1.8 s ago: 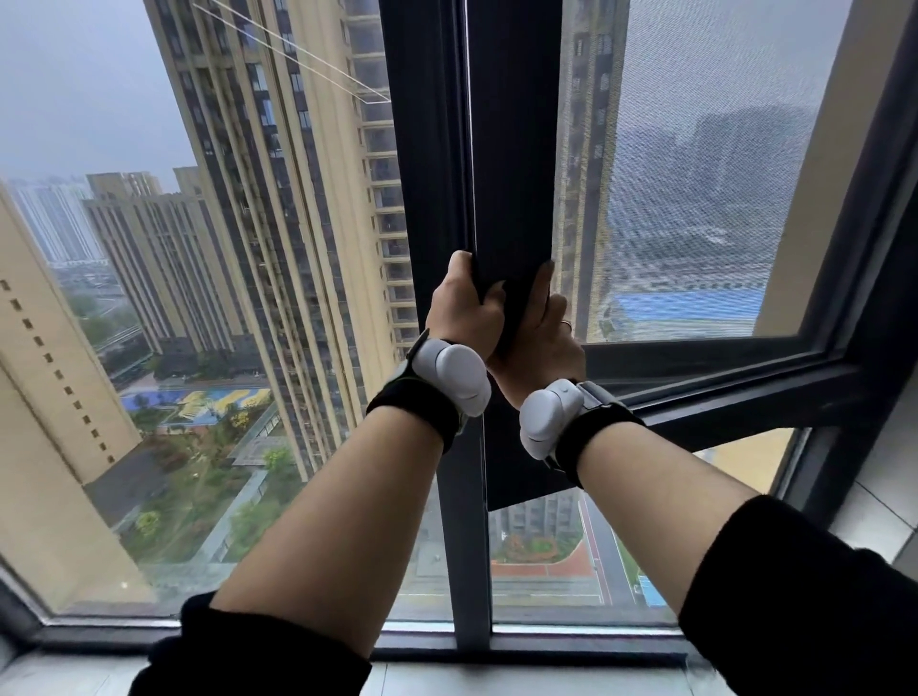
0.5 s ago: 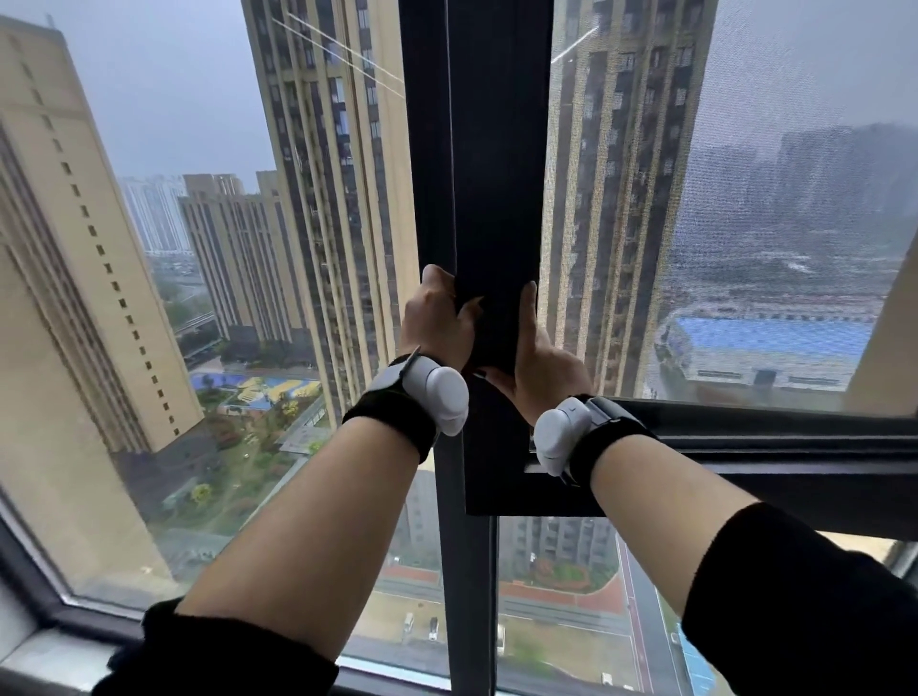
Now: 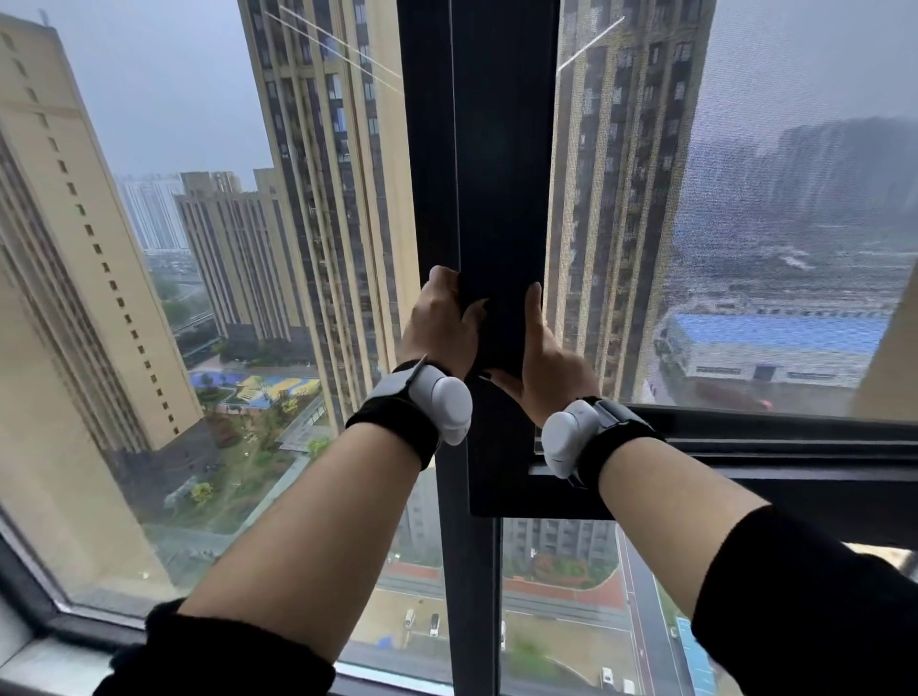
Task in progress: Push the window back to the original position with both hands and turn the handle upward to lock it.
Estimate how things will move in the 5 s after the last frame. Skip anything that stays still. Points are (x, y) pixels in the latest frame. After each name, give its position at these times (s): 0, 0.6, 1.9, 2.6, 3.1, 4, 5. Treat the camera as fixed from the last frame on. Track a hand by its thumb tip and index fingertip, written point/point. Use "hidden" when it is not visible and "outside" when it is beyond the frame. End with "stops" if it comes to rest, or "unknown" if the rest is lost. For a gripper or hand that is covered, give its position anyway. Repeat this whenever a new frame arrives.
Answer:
black-framed window sash: (696, 237) (666, 235) (634, 245) (705, 213) outside stops
left hand: (478, 296)/(461, 286) (480, 286)/(445, 237) (477, 281)/(486, 227) (484, 308)/(493, 233) (489, 236)/(485, 191) outside outside
right hand: (487, 369)/(534, 283) (486, 354)/(531, 279) (485, 341)/(527, 272) (540, 331)/(525, 258) (494, 260)/(516, 191) outside outside

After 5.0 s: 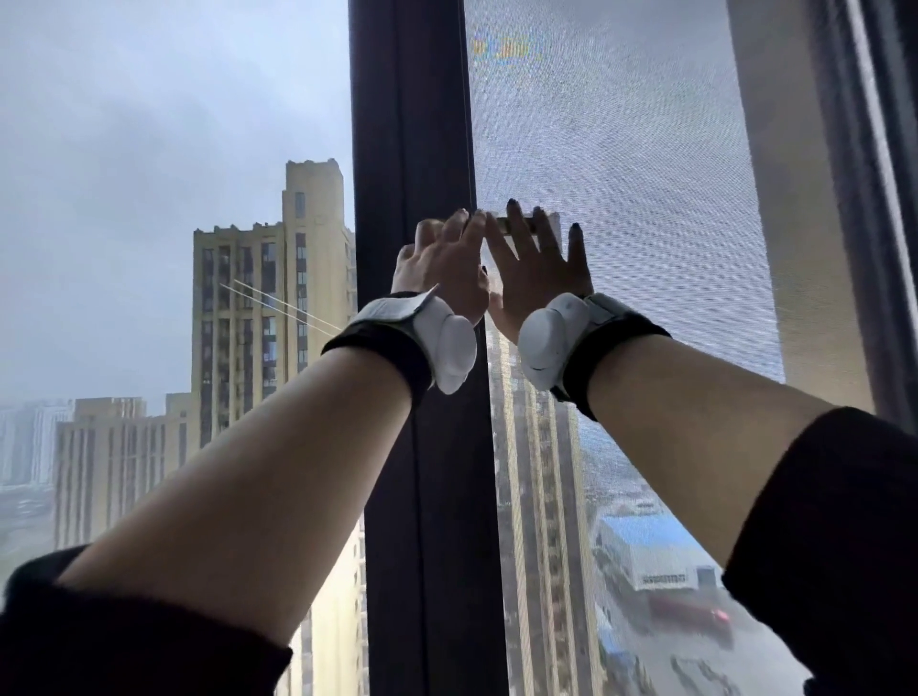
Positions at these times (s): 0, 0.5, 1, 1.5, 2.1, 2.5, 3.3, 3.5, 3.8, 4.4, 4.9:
brass window handle: (499, 224) (485, 230) (488, 229) (486, 232) (481, 249) (478, 251) (463, 260) (458, 262) (456, 262) (452, 264) (456, 270)
left hand: (478, 264)/(479, 203) (468, 248)/(475, 260) (471, 222)/(486, 231) (474, 224)/(488, 238) (471, 236)/(486, 262) (470, 239)/(481, 252) (473, 264)/(481, 264) (470, 266)/(478, 266) (466, 270)/(474, 274) (463, 280)/(470, 289) (460, 279)/(475, 277)
right hand: (489, 276)/(488, 210) (492, 291)/(504, 252) (487, 250)/(494, 210) (512, 250)/(497, 221) (503, 267)/(493, 248) (494, 267)/(491, 252) (471, 283)/(476, 263) (464, 282)/(474, 271) (463, 286)/(476, 270) (463, 285)/(474, 270) (477, 311)/(488, 305)

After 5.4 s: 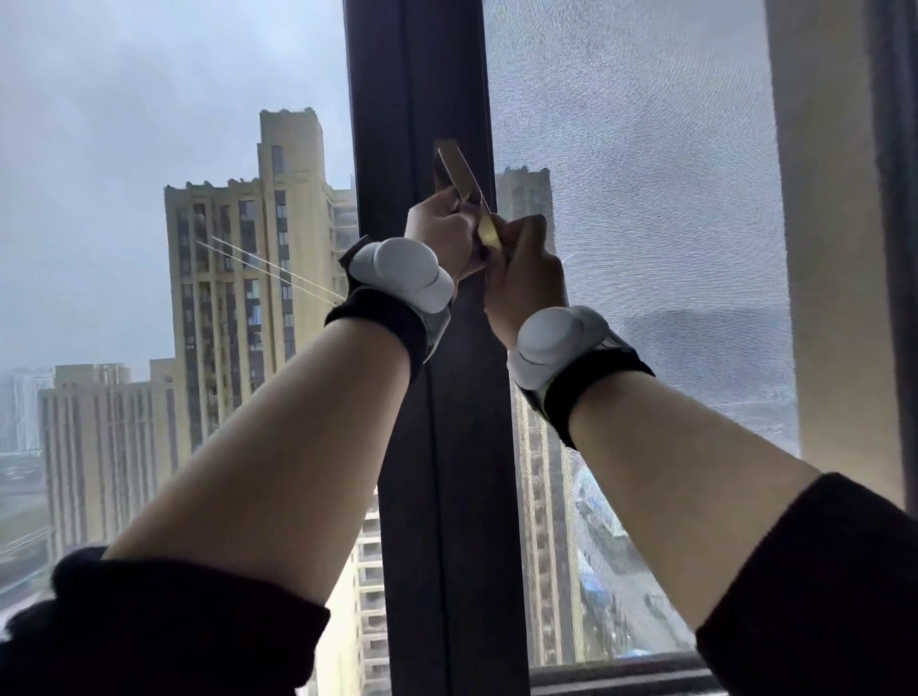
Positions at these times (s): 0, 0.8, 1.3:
left hand: (470, 216)/(488, 214) (453, 209)/(464, 222) (446, 275)/(476, 255)
right hand: (494, 243)/(504, 234) (448, 246)/(471, 248) (457, 280)/(470, 252)

